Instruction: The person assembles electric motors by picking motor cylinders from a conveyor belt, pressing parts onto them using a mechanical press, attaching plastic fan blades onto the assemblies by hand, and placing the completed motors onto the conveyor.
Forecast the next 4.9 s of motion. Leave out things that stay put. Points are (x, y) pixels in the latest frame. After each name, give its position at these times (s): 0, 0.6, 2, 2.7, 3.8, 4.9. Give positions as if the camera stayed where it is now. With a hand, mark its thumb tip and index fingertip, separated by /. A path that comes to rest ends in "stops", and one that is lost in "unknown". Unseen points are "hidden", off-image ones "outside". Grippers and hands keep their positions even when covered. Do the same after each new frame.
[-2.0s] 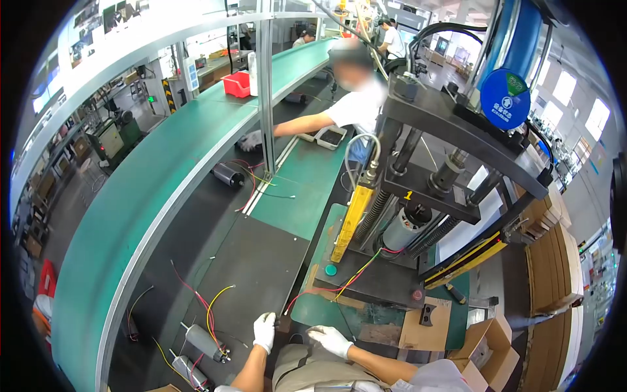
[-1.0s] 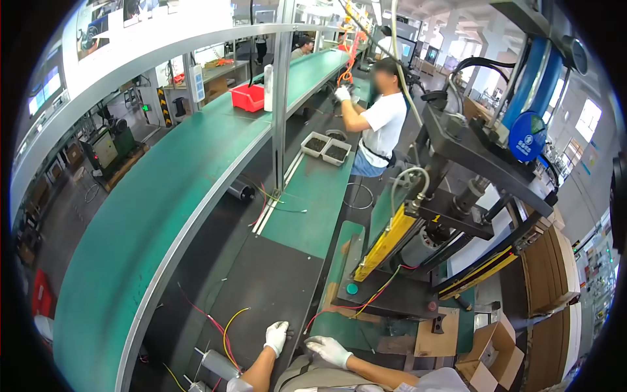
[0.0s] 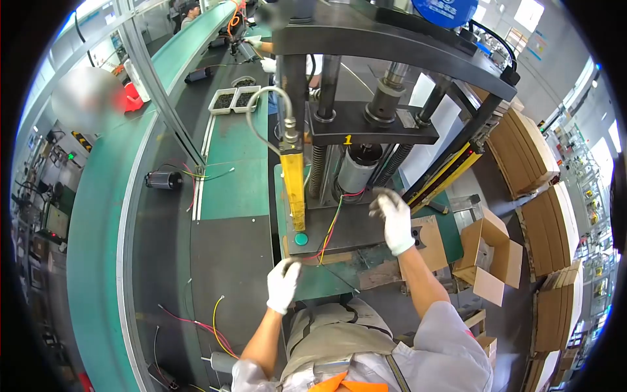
gray cylindrical motor with wires: (358, 169) (354, 160) (234, 275) (205, 280) (207, 278) (210, 276)
left hand: (298, 265)/(299, 260) (379, 172)/(342, 152) (216, 281)/(234, 268) (233, 349)/(237, 346) outside outside
right hand: (380, 198)/(374, 190) (362, 149)/(366, 139) (231, 292)/(230, 264) (193, 292)/(182, 269) (194, 283)/(182, 266) (198, 284)/(183, 260)

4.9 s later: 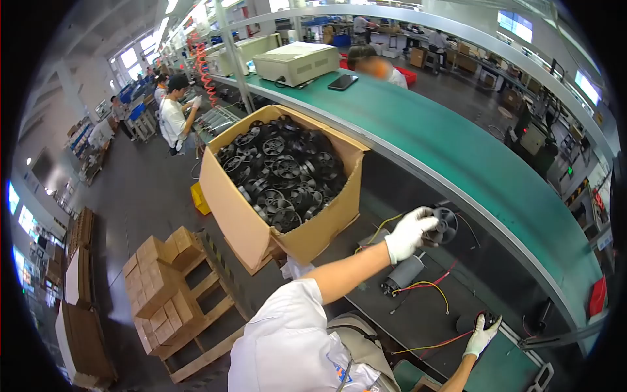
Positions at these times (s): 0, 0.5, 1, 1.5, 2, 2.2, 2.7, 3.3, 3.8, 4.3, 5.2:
gray cylindrical motor with wires: (474, 323) (489, 317) (492, 321) (496, 321) (496, 322) (493, 321) (489, 319) (503, 286) (518, 287) stops
black plastic fan blade: (441, 225) (478, 281) (485, 323) (485, 323) (480, 324) (479, 322) (481, 317) (491, 292) (508, 293) stops
gray cylindrical motor with wires: (438, 213) (438, 213) (438, 213) (438, 213) (438, 213) (438, 213) (438, 213) (438, 213) (447, 226) (456, 239) (439, 377)
left hand: (435, 217)/(437, 213) (479, 273)/(481, 272) (487, 314)/(488, 308) (501, 316)/(498, 315) (494, 319)/(495, 320) (492, 316)/(494, 317) (465, 333)/(481, 315) (508, 279)/(502, 282) (468, 240)/(463, 241) (468, 228)/(467, 235) (443, 373)/(440, 381)
right hand: (484, 316)/(502, 315) (482, 318)/(506, 319) (493, 327)/(491, 325) (500, 322)/(501, 316) (494, 325)/(495, 320) (491, 323)/(493, 318) (503, 324)/(497, 323) (425, 359)/(420, 358) (444, 338)/(440, 339) (451, 314)/(449, 319) outside/(454, 391)

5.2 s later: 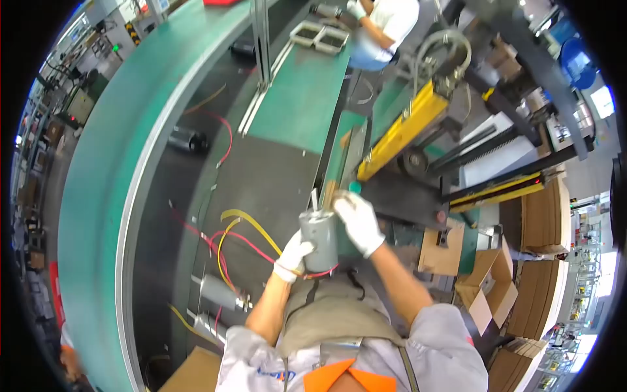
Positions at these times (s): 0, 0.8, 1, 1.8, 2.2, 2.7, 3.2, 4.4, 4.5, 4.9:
gray cylindrical motor with wires: (319, 240) (447, 270) (445, 232) (459, 173) (464, 154) (469, 145) (476, 163) hidden hidden hidden
white packing paper sheet: hidden hidden hidden hidden hidden hidden (519, 273) (535, 270) (528, 261) (408, 298)
left hand: (313, 245)/(324, 224) (427, 268)/(426, 250) (439, 249)/(433, 214) (454, 178)/(462, 155) (442, 167)/(428, 138) (451, 164)/(431, 131) (432, 155)/(417, 134) (386, 211)/(389, 215) (431, 238)/(422, 227) (389, 307)/(386, 300)
right hand: (337, 205)/(334, 198) (433, 223)/(420, 221) (454, 234)/(444, 214) (456, 178)/(460, 164) (439, 166)/(453, 148) (437, 156)/(455, 145) (465, 246)/(456, 238) (523, 280)/(522, 280) (503, 276)/(503, 272) (400, 303)/(395, 300)

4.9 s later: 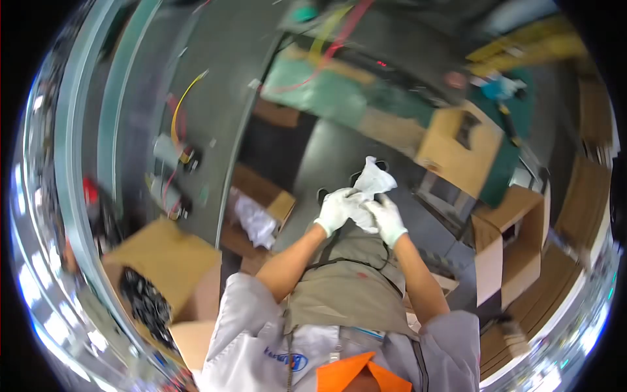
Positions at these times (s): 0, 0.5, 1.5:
white packing paper sheet: (369, 191) (247, 225) (258, 216)
left hand: (352, 200)/(353, 191) (242, 224)/(235, 228) (267, 251)/(261, 251)
right hand: (368, 200)/(366, 195) (350, 234)/(354, 229) (380, 233)/(381, 227)

